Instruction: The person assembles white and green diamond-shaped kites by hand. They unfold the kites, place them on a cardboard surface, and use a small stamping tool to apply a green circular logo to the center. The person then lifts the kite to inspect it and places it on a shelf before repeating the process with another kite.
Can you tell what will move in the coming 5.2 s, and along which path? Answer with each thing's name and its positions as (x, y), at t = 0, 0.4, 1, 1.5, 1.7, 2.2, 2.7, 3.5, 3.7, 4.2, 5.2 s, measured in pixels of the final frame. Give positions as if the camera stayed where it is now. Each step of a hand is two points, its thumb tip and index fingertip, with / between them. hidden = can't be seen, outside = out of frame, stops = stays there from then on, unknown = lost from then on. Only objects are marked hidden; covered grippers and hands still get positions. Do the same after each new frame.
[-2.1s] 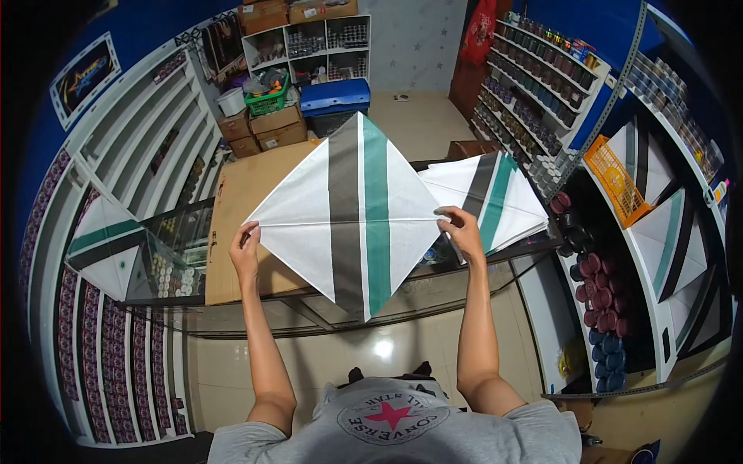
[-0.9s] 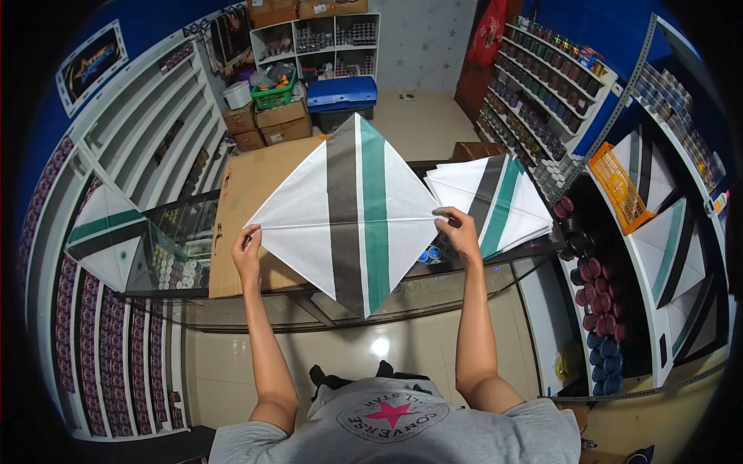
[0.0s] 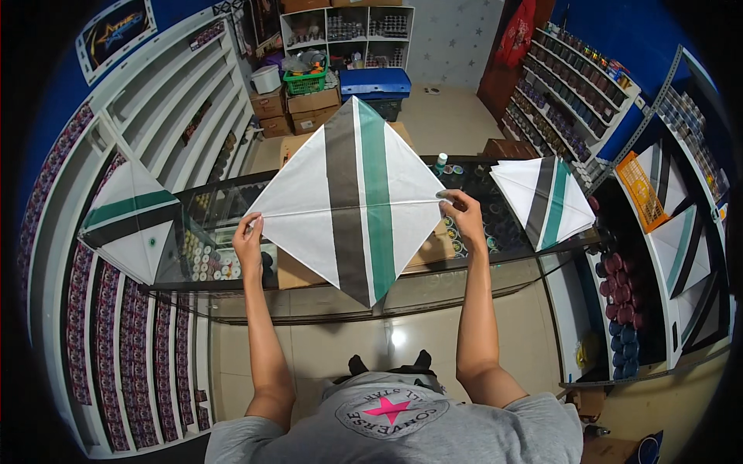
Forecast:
white kite with green and black stripes: (356, 205) (340, 208) (341, 204) (343, 191) (343, 182) (358, 183) (344, 193) (336, 184) (329, 181) (333, 194) (312, 202)
left hand: (260, 219)/(260, 215) (249, 220)/(247, 215) (251, 220)/(250, 216) (253, 217)/(250, 212) (259, 219)/(256, 214) (270, 221)/(268, 213) (282, 180)/(283, 169) (269, 171)/(268, 165) (263, 173)/(262, 167) (259, 179)/(256, 170) (247, 208)/(246, 203)
right hand: (441, 206)/(439, 197) (427, 206)/(426, 197) (430, 199)/(428, 190) (423, 201)/(423, 189) (415, 208)/(414, 195) (416, 215)/(414, 204) (409, 217)/(406, 203) (410, 220)/(409, 202) (411, 224)/(410, 206) (425, 225)/(419, 209) (382, 177)/(372, 172)

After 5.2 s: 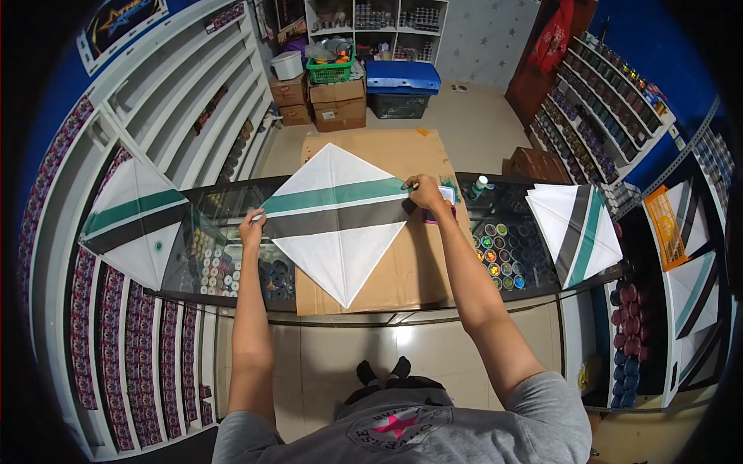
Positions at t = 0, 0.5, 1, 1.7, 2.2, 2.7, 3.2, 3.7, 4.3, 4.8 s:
small orange-handled stamp: hidden hidden (441, 212) (428, 212) (369, 237) (365, 238) (409, 207) (439, 211) (446, 210) (446, 210)
left hand: (264, 214)/(263, 209) (273, 226)/(271, 219) (333, 235)/(328, 222) unknown
right hand: (415, 192)/(405, 185) (415, 186)/(407, 180) (439, 210)/(446, 204) (430, 210)/(433, 204) (373, 237)/(374, 230) (367, 240)/(368, 230) (413, 206)/(415, 201) (441, 210)/(448, 204) (402, 197)/(402, 185) (409, 197)/(403, 187)

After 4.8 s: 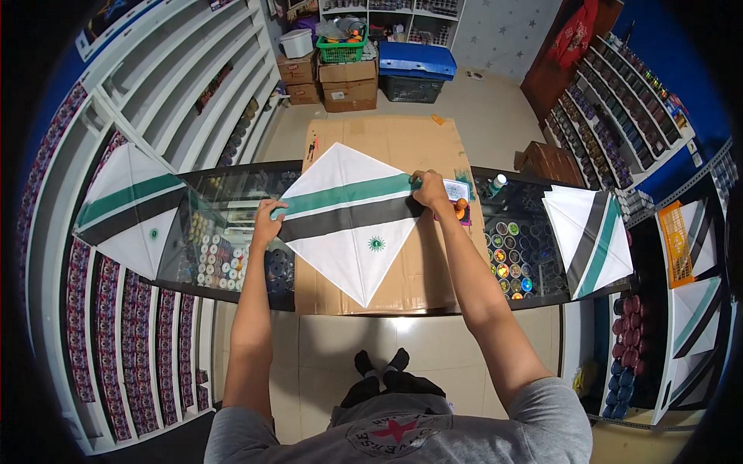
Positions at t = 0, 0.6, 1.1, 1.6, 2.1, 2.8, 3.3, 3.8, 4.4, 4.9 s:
white kite with green and black stripes: (347, 211) (347, 165) (354, 149) (368, 155) (396, 168) (281, 211) (190, 262) (167, 251) (148, 234) (136, 240)
left hand: (282, 216)/(285, 206) (253, 177)/(256, 168) (247, 163)/(250, 158) (255, 163)/(258, 157) (269, 159)/(274, 151) (163, 185)/(162, 175) (109, 251)/(108, 244) (100, 246)/(99, 241) (92, 237)/(92, 232) (87, 241)/(87, 235)
right hand: (419, 191)/(413, 179) (443, 141)/(442, 132) (462, 134)/(465, 127) (449, 126)/(452, 108) (428, 73)/(425, 54) (361, 109)/(363, 98) (233, 173)/(229, 157) (202, 171)/(201, 160) (182, 154)/(177, 147) (167, 162)/(163, 153)

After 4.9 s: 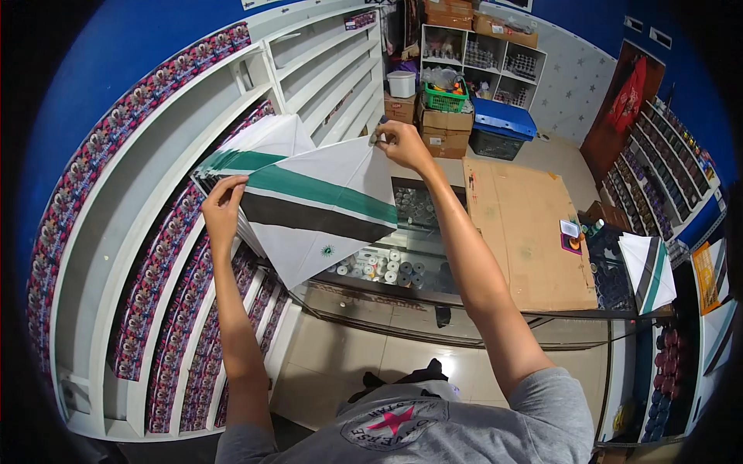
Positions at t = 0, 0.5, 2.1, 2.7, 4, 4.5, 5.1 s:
white kite with green and black stripes: (320, 206) (314, 200) (283, 186) stops
left hand: (241, 184)/(244, 178) (235, 182)/(237, 175) (227, 183)/(230, 178) (232, 183)/(233, 178) (371, 248)/(371, 235) (418, 256)/(418, 242) (450, 340)/(452, 339)
right hand: (383, 144)/(376, 135) (365, 139)/(358, 133) (310, 126)/(304, 123) (313, 127)/(307, 123) (442, 249)/(447, 237) (475, 266)/(480, 255) (491, 358)/(491, 356)

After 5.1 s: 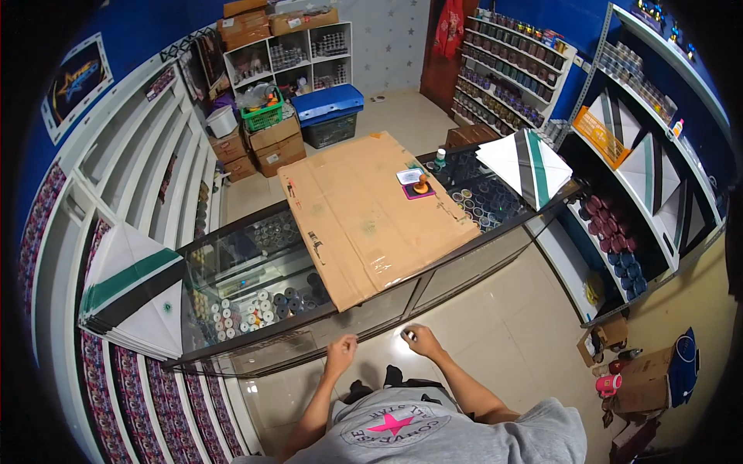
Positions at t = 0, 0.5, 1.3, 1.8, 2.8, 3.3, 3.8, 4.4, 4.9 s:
left hand: (351, 343)/(353, 340) (349, 399)/(348, 399) (406, 374)/(404, 377) (404, 364)/(404, 366) (457, 340)/(457, 342) (447, 347)/(448, 350) (451, 339)/(450, 341) (483, 316)/(483, 317) (486, 309)/(484, 307)
right hand: (403, 336)/(403, 333) (424, 379)/(423, 380) (462, 371)/(462, 372) (468, 365)/(465, 365) (507, 340)/(505, 342) (504, 343)/(502, 345) (507, 335)/(505, 335) (528, 315)/(525, 317) (532, 303)/(531, 305)

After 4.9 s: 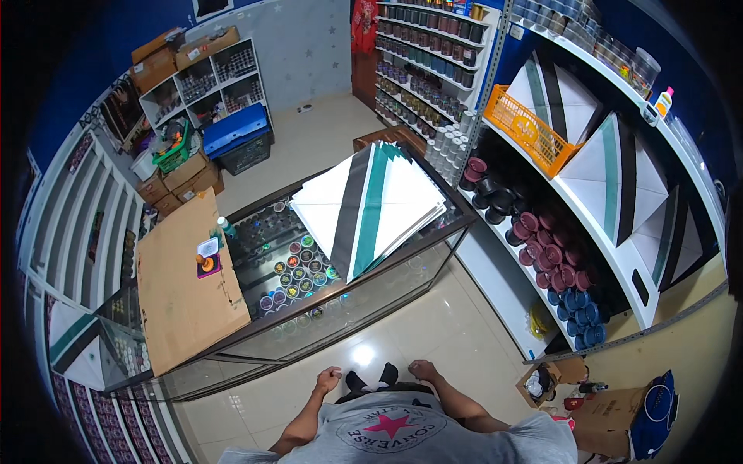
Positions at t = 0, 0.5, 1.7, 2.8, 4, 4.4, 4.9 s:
white kite with green and black stripes: (365, 208) (365, 208) (367, 207) (362, 211) (362, 228) (347, 231) (308, 235)
left hand: (340, 373)/(341, 369) (336, 304)/(335, 295) (326, 237)/(319, 218) (334, 246)/(327, 226) (277, 234)/(272, 228) (256, 254)/(253, 249) (219, 278)/(215, 273)
right hand: (409, 367)/(410, 368) (399, 282)/(403, 272) (419, 209)/(424, 196) (414, 210)/(410, 205) (438, 229)/(437, 219) (429, 220)/(431, 208) (389, 214)/(390, 201)

